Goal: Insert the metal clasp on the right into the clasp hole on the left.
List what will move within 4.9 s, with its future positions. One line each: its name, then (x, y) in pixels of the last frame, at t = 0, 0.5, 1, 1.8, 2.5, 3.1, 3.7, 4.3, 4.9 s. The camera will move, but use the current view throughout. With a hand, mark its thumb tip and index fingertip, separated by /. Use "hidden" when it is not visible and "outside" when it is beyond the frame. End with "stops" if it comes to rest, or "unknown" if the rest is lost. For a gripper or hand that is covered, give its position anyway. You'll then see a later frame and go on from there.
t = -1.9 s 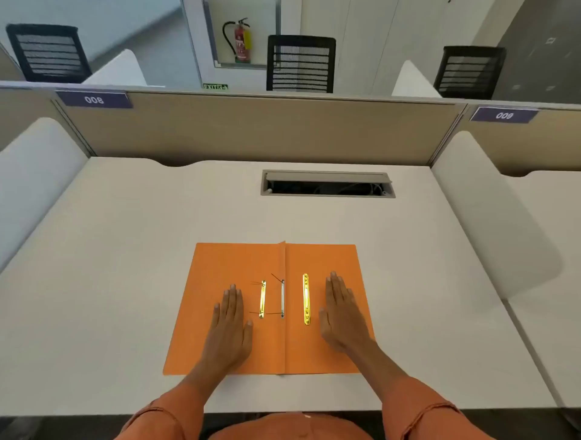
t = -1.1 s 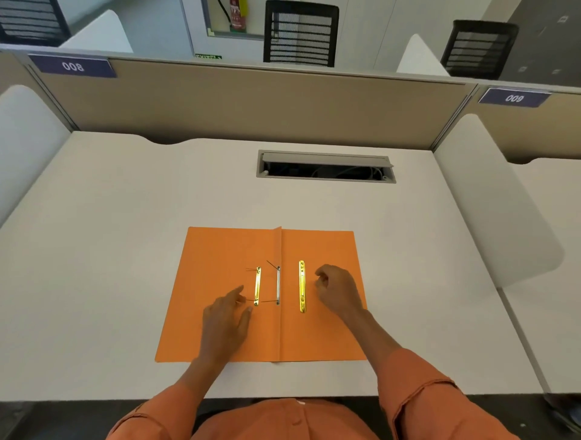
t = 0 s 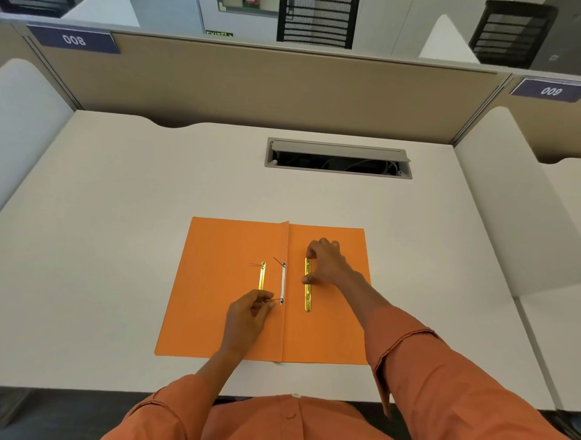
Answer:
long gold metal clasp bar: (308, 285) (306, 286) (283, 280) (283, 284) (281, 280) (280, 277) (281, 277) (280, 280) (279, 285)
left hand: (271, 304)/(271, 297) (271, 304)/(273, 299) (275, 304)/(281, 297) (277, 305)/(282, 299) (268, 270)/(273, 259) (270, 273)/(278, 268) (269, 275)/(280, 268) (270, 276)/(283, 270) (261, 293)/(267, 278)
right hand: (300, 282)/(309, 258) (300, 284)/(307, 259) (282, 273)/(289, 250) (282, 276)/(288, 254) (277, 271)/(284, 252) (277, 269)/(283, 249) (277, 269)/(284, 249) (278, 271)/(285, 252) (278, 276)/(284, 258)

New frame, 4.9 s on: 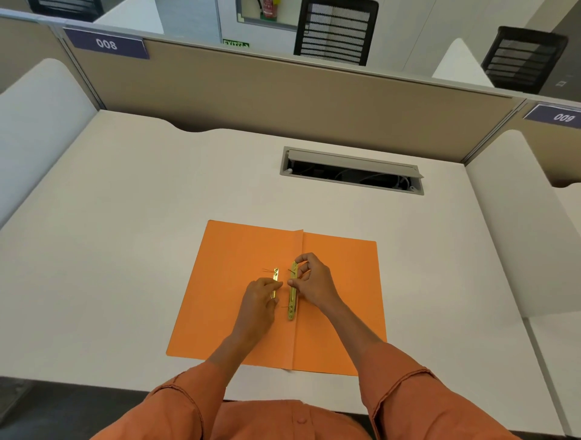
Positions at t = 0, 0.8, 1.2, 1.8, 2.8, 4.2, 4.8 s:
left hand: (273, 300)/(279, 285) (291, 321)/(296, 295) (290, 324)/(296, 298) (286, 324)/(296, 296) stops
right hand: (290, 284)/(297, 266) (297, 276)/(299, 272) (300, 272)/(302, 270) (299, 272)/(302, 269) (296, 273)/(298, 267) (300, 266)/(301, 264) (298, 267)/(298, 265)

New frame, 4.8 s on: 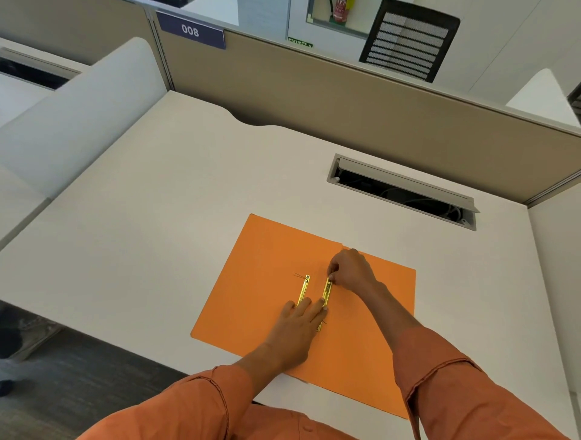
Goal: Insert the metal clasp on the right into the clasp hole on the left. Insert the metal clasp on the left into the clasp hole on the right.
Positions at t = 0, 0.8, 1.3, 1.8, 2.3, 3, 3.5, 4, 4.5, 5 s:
left hand: (307, 336)/(322, 308) (308, 337)/(323, 307) (307, 337)/(322, 308) (304, 337)/(322, 307) (305, 335)/(322, 305) (312, 332)/(323, 305) (299, 318)/(320, 304) (294, 306)/(317, 301) (295, 309)/(322, 301) (298, 313)/(321, 302)
right hand: (331, 279)/(331, 277) (333, 283)/(334, 280) (336, 276)/(333, 276) (337, 276)/(333, 275) (332, 280)/(332, 276) (329, 283)/(332, 283) (340, 311)/(338, 316) (317, 306)/(318, 319) (323, 328)/(320, 328) (321, 329)/(317, 331)

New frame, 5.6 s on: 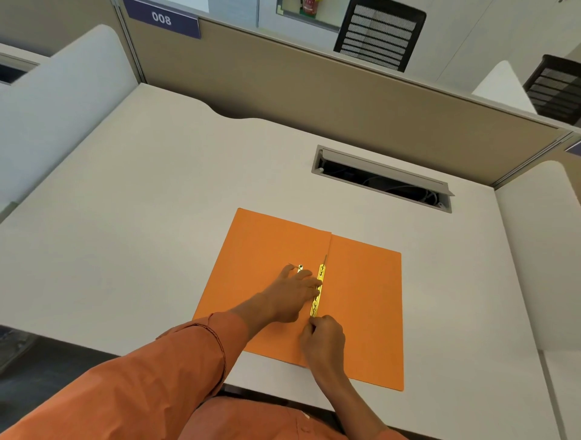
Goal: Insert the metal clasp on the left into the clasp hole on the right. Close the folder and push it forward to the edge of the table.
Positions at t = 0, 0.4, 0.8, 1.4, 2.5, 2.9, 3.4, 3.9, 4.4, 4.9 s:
orange paper folder: (309, 295) (309, 295) (309, 295) (309, 295) (321, 298) (340, 304) (368, 311) (367, 306) (364, 308) (361, 308)
left hand: (295, 304)/(314, 292) (293, 304)/(314, 290) (293, 310)/(316, 290) (242, 295)/(226, 272) (233, 255)/(238, 263) (268, 251)/(284, 263) (325, 280)/(335, 289) (308, 296)/(309, 300) (314, 302)/(314, 305) (317, 302)/(322, 306)
right hand: (314, 322)/(306, 328) (316, 327)/(313, 323) (316, 331)/(315, 327) (315, 321)/(322, 304) (316, 318)/(318, 301) (345, 312)/(339, 303) (399, 304)/(372, 305) (431, 309)/(398, 310) (399, 331)/(406, 318) (387, 342)/(397, 326)

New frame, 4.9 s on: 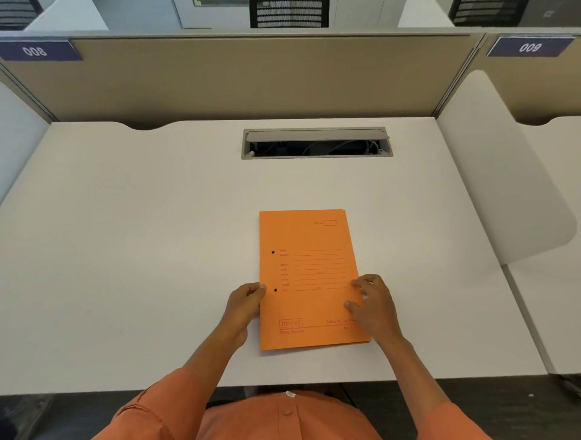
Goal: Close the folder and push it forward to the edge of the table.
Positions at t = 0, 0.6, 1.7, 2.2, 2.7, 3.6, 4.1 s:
orange paper folder: (310, 278) (308, 279) (224, 205) (177, 163) (181, 161) (187, 158) (187, 159)
left hand: (261, 285)/(268, 287) (265, 291)/(263, 280) (166, 219)/(169, 209) (129, 175)/(130, 170) (144, 172)/(140, 168) (157, 173)/(150, 165) (170, 189)/(151, 173)
right hand: (346, 302)/(354, 283) (347, 300)/(361, 276) (280, 229)/(262, 206) (223, 184)/(203, 167) (219, 179)/(205, 171) (212, 172)/(218, 173) (214, 178)/(230, 165)

